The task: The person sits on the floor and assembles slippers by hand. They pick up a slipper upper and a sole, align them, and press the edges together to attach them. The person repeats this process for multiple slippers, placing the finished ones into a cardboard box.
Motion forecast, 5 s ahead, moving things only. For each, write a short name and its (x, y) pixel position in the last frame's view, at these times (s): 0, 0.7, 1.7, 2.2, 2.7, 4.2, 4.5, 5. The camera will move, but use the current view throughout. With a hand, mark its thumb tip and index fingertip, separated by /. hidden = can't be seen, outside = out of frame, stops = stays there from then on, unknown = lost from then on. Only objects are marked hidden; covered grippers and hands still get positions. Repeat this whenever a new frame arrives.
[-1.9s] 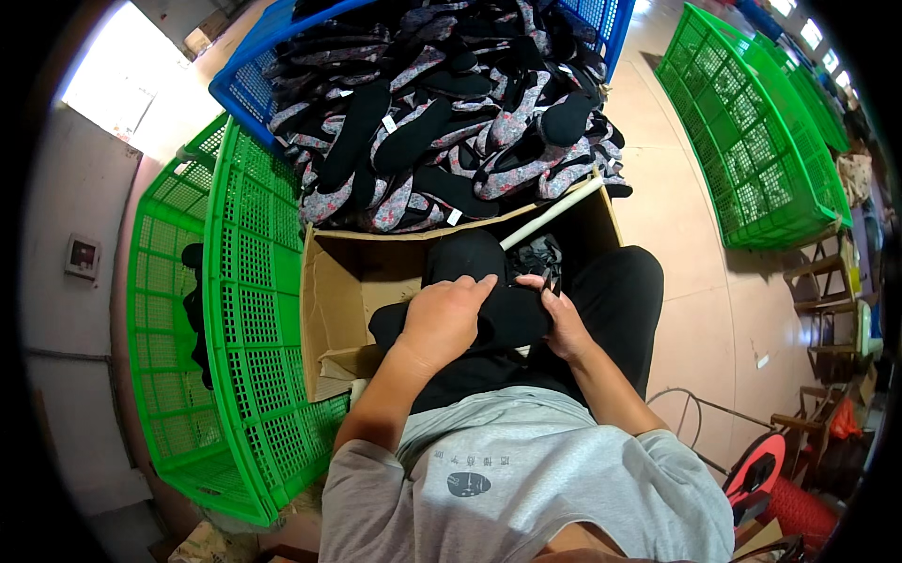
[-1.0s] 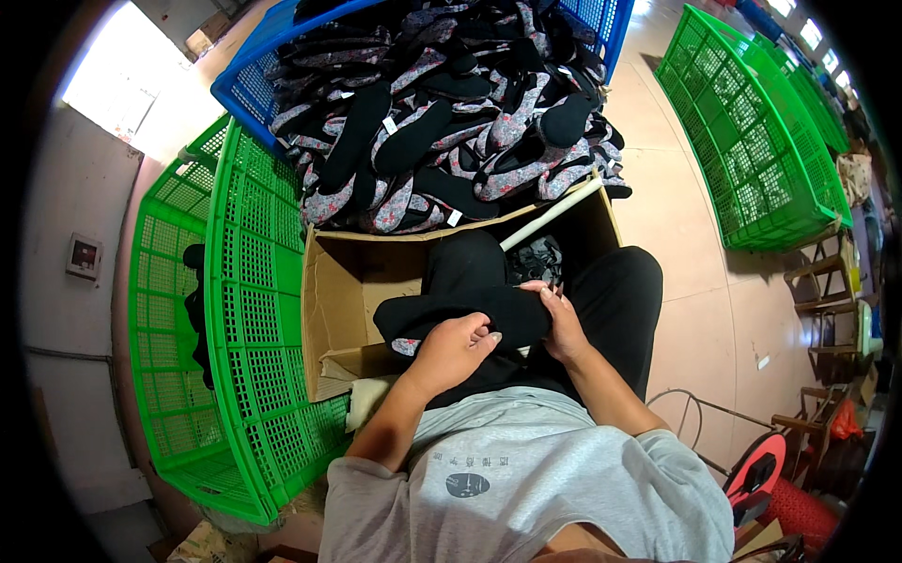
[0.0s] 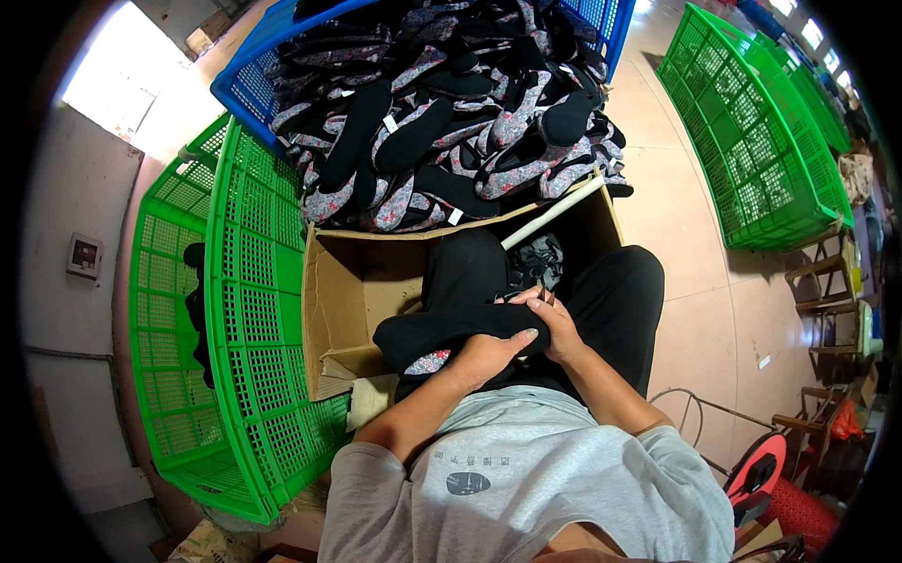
black slipper with floral lining: (459, 331) (461, 329) (494, 273) (501, 262) (495, 271) (493, 269) (494, 267) (500, 275)
left hand: (535, 333)/(533, 308) (532, 332)/(531, 306) (449, 231)/(478, 215) (544, 321)/(540, 310) (540, 331)/(537, 325) (540, 337)/(538, 285) (547, 342)/(552, 330) (474, 276)/(468, 270)
right hand: (532, 301)/(515, 302) (534, 299)/(515, 301) (530, 329)/(498, 314) (548, 285)/(512, 299) (545, 287)/(519, 303) (549, 278)/(522, 295) (546, 280)/(521, 302) (545, 282)/(514, 291)

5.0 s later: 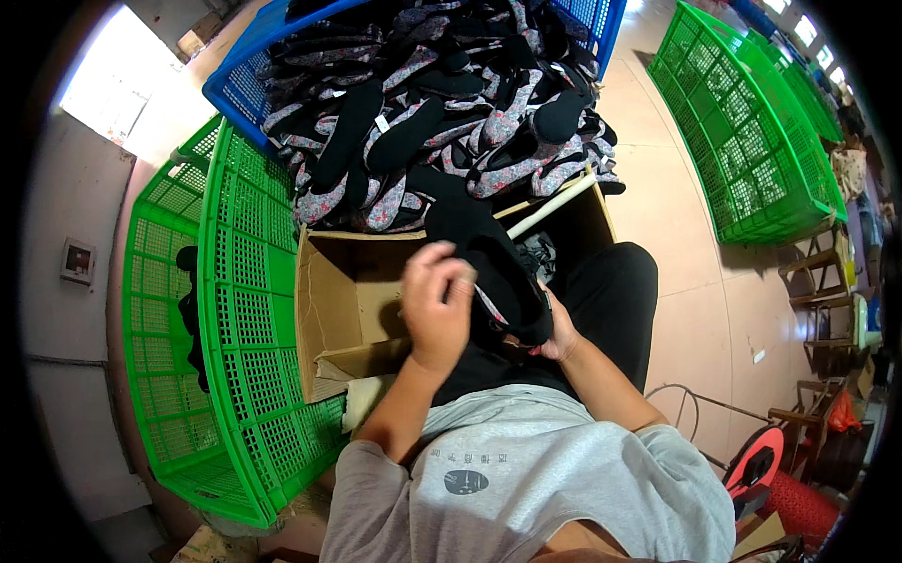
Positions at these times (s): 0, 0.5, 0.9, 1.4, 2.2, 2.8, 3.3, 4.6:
black slipper with floral lining: (492, 273) (474, 322) (449, 323) (126, 211) hidden hidden hidden hidden
small dark thread snips: hidden hidden hidden (517, 320) (560, 316) (563, 298) (562, 293) (561, 286)
left hand: (466, 273)/(460, 268) (409, 279)/(415, 275) (372, 281)/(384, 280) (225, 292)/(207, 262) (528, 321)/(519, 310) (510, 303)/(524, 278) (502, 198)/(501, 164) (378, 228)/(382, 219)
right hand: (537, 280)/(506, 288) (535, 311)/(507, 330) (509, 310)/(499, 331) (508, 307)/(498, 320) (551, 327)/(525, 325) (552, 298)/(539, 297) (545, 292)/(535, 293) (547, 283)/(537, 281)

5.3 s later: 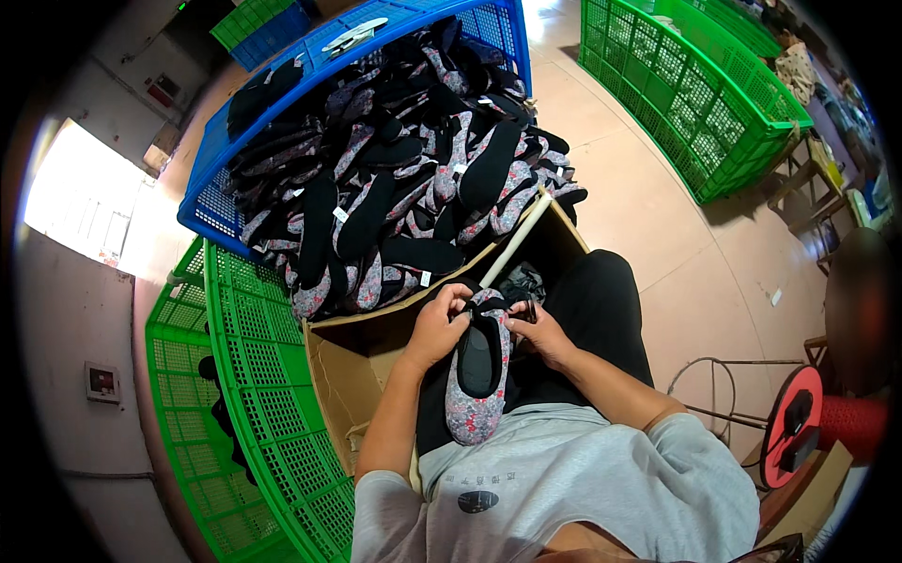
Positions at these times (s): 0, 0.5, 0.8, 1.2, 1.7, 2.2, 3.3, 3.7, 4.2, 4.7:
floral slipper with black sole: (478, 366) (460, 373) (467, 380) stops
small dark thread snips: (528, 312) (514, 334) (526, 331) (537, 320) (534, 313) (530, 305) stops
left hand: (467, 319)/(469, 299) (462, 309)/(465, 299) (475, 314)/(474, 308) (478, 321)/(477, 317) (480, 320)/(479, 315) (480, 322)/(484, 310) (480, 296)/(486, 298) (472, 291)/(477, 289) (483, 296)/(493, 286) (480, 295)/(483, 289)
right hand: (508, 321)/(511, 314) (492, 347)/(499, 340) (503, 347)/(510, 339) (514, 329)/(513, 317) (501, 330)/(500, 316) (510, 308)/(508, 303) (501, 305)/(500, 301) stops

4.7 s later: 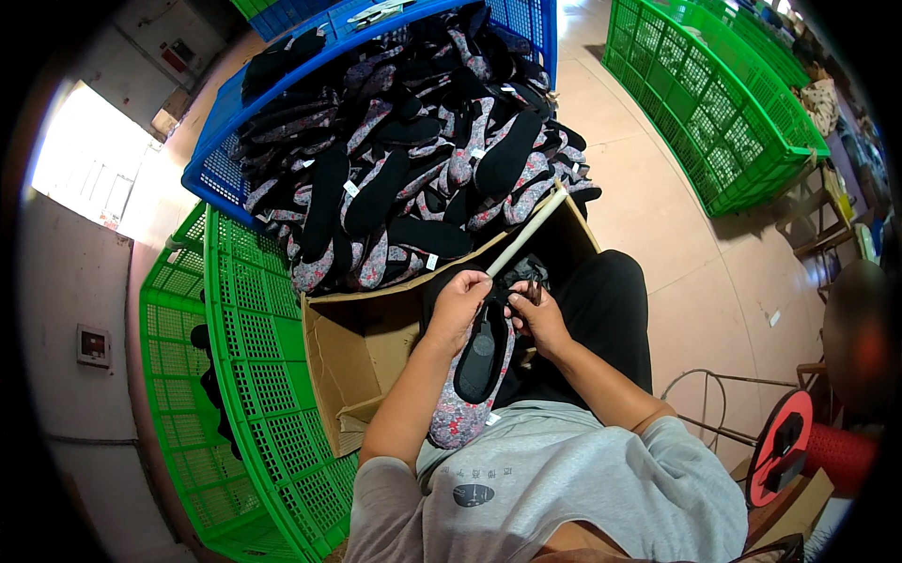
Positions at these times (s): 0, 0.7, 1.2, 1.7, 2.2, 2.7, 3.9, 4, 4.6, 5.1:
small dark thread snips: (534, 293) (539, 287) (533, 307) (523, 304) (515, 297) (513, 294) (515, 295) (514, 295) (533, 304) (532, 312)
left hand: (489, 284)/(491, 278) (506, 301)/(497, 301) (504, 287)/(506, 294) (500, 277)/(502, 280) (500, 274)/(501, 272) (502, 274)/(505, 277) (510, 276)/(510, 279) (510, 276)/(510, 279) (495, 266)/(501, 264) (494, 310)/(500, 293)
right hand: (512, 296)/(512, 292) (520, 288)/(515, 280) (539, 302)/(530, 313) (525, 303)/(523, 311) (517, 297)/(520, 306) (515, 292)/(516, 302) (515, 293)/(518, 303) (515, 293)/(517, 302) (537, 303)/(531, 310) (536, 316)/(528, 319)

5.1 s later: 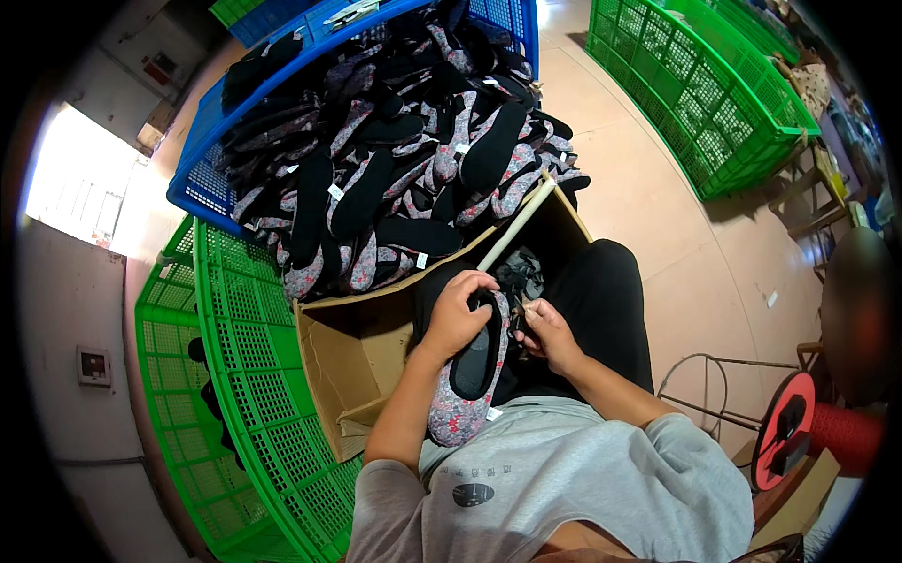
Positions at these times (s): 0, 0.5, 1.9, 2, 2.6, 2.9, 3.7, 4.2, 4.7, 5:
small dark thread snips: (524, 307) (516, 318) (521, 298) (523, 297) (506, 299) (503, 300) stops
left hand: (486, 307)/(491, 290) (489, 308)/(489, 299) (489, 307)/(485, 294) (486, 307)/(481, 293) (480, 311)/(484, 306) (483, 314)/(488, 308) stops
right hand: (529, 310)/(521, 314) (519, 325)/(514, 319) (523, 303)/(518, 308) (525, 299)/(520, 304) (509, 297)/(509, 305) (508, 299)/(509, 304) (505, 304)/(510, 299) stops

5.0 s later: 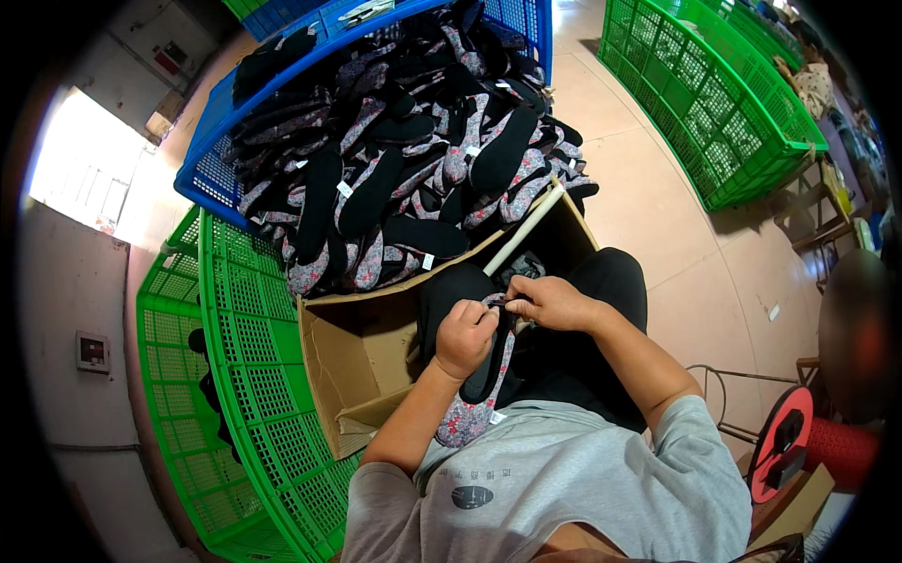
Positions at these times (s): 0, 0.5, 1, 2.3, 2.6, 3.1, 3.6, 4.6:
small dark thread snips: (503, 304) (507, 301) (514, 289) (517, 315) (518, 311) (526, 311) stops
left hand: (493, 319)/(497, 315) (493, 316)/(495, 315) (489, 315)/(482, 294) (490, 349)/(493, 338) (486, 338)/(505, 335) (489, 332)/(506, 318) (491, 328)/(482, 334) (465, 309)/(463, 306)
right hand: (511, 307)/(515, 300) (513, 300)/(519, 295) (505, 307)/(514, 282) (524, 344)/(508, 333) (507, 340)/(502, 326) (495, 325)/(491, 323) (509, 319)/(509, 312) (507, 325)/(506, 315)

